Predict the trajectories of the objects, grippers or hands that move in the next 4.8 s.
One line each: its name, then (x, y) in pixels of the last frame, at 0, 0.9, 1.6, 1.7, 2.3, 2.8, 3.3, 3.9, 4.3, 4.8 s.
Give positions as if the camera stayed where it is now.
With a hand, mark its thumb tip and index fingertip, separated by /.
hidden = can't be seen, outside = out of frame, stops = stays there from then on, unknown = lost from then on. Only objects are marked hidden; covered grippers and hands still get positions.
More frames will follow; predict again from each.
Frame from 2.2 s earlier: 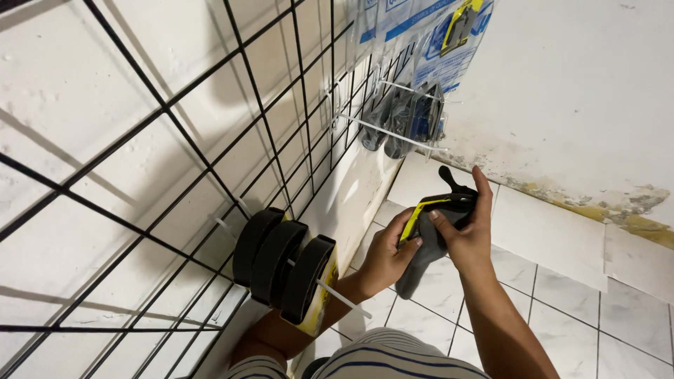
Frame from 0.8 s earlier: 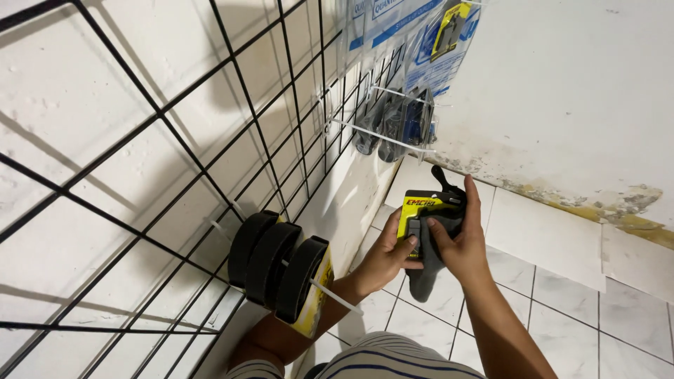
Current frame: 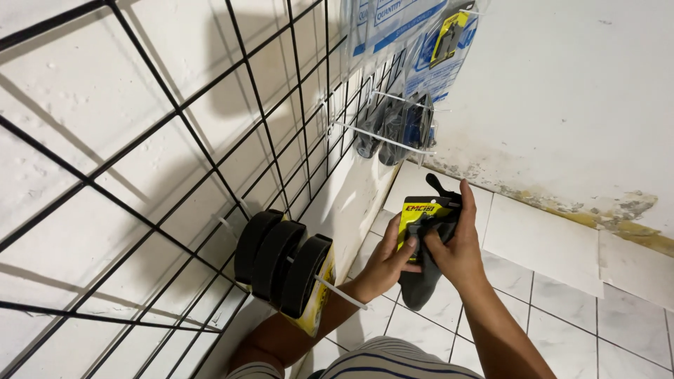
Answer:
yellow brake pad package: (420, 232) (419, 224) (420, 223) (420, 225) (419, 224) (416, 217) (418, 217) (421, 218) (415, 220) (417, 222)
dark gray cloth: (433, 253) (427, 265) (424, 270) (425, 270) (426, 267) (422, 257) (415, 265) (417, 263) (422, 251) (422, 250)
left hand: (411, 239)/(408, 209) (398, 228)/(396, 204) (399, 232)/(396, 206) (400, 232)/(397, 206) (401, 231)/(398, 206) (399, 229)/(396, 205) (394, 231)/(396, 207) (404, 244)/(403, 213) (397, 235)/(394, 207) (391, 229)/(395, 207)
right hand: (431, 232)/(465, 178) (417, 248)/(463, 188) (421, 246)/(454, 194) (420, 247)/(455, 194) (420, 243)/(452, 197) (395, 241)/(448, 183) (396, 241)/(446, 192) (399, 239)/(442, 184) (395, 245)/(440, 186) (394, 252)/(438, 184)

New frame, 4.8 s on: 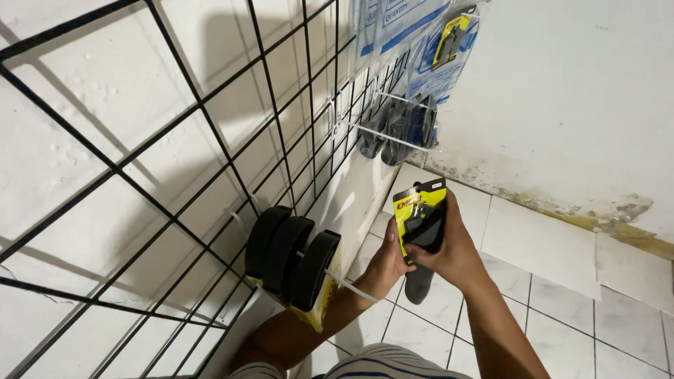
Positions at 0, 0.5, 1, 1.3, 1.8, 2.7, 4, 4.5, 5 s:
yellow brake pad package: (419, 220) (422, 220) (420, 219) (418, 222) (424, 222) (419, 215) (422, 221) (426, 237) (418, 230)
dark gray cloth: (424, 247) (420, 266) (416, 265) (427, 253) (424, 275) (426, 280) (436, 256) (449, 255) (436, 244)
left hand: (394, 226)/(397, 205) (397, 226)/(403, 203) (403, 229)/(401, 206) (389, 223)/(400, 205) (394, 227)/(401, 205) (411, 237)/(378, 187) (412, 243)/(385, 192) (420, 254)/(414, 207) (417, 254)/(408, 208)
right hand: (397, 249)/(440, 182) (400, 243)/(448, 185) (400, 237)/(447, 193) (394, 256)/(441, 188) (407, 254)/(449, 194) (433, 253)/(447, 200) (449, 224)/(455, 201) (441, 226)/(460, 181) (410, 228)/(481, 174)

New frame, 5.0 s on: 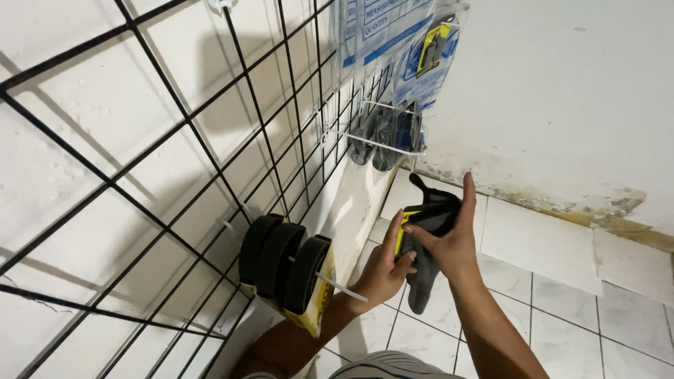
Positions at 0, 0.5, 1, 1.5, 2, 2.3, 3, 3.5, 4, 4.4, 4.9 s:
yellow brake pad package: (411, 232) (411, 226) (408, 230) (407, 238) (398, 242) (398, 237) (400, 250) (402, 246) (407, 245) (413, 241) (407, 239)
dark gray cloth: (429, 244) (427, 258) (438, 229) (427, 244) (423, 228) (424, 237) (425, 229) (422, 229) (426, 230) (430, 254) (430, 243)
left hand: (411, 255)/(399, 210) (408, 246)/(383, 198) (407, 248)/(382, 202) (407, 261)/(398, 220) (401, 263)/(391, 214) (400, 262)/(397, 220) (404, 266)/(403, 239) (408, 267)/(402, 237) (411, 271)/(405, 244) (412, 265)/(405, 228) (409, 264)/(401, 225)
right hand: (403, 231)/(468, 175) (447, 209)/(442, 217) (455, 226)/(447, 195) (404, 244)/(435, 205) (405, 236)/(434, 206) (415, 231)/(435, 200) (406, 236)/(442, 202) (412, 231)/(435, 201) (410, 240)/(435, 204) (444, 217)/(438, 222) (425, 235)/(432, 209)

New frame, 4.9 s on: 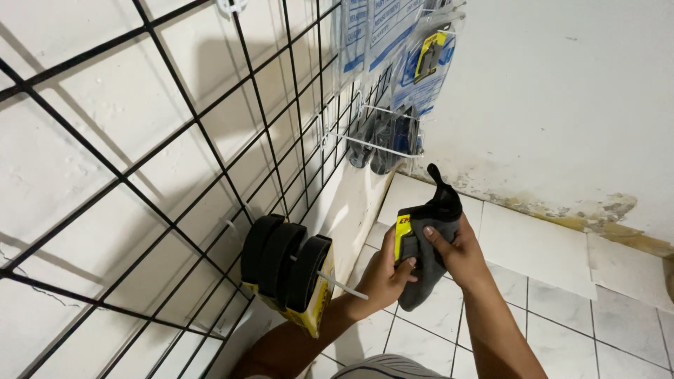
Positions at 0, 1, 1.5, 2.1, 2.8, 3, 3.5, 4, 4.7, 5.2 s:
yellow brake pad package: (409, 238) (413, 237) (414, 237) (409, 227) (415, 235) (414, 235) (414, 236) (407, 225) stops
left hand: (411, 263)/(402, 225) (411, 260)/(405, 216) (413, 262)/(407, 219) (406, 251)/(393, 207) (411, 256)/(401, 212) (413, 258)/(400, 214) (411, 257)/(402, 216) (404, 250)/(386, 207) stops
right hand: (426, 234)/(433, 209) (442, 227)/(439, 224) (441, 227)/(440, 223) (411, 243)/(429, 217) (423, 242)/(437, 220) (427, 242)/(440, 216) (423, 238)/(439, 217) (414, 248)/(440, 200) (415, 252)/(447, 193) (414, 248)/(444, 200)

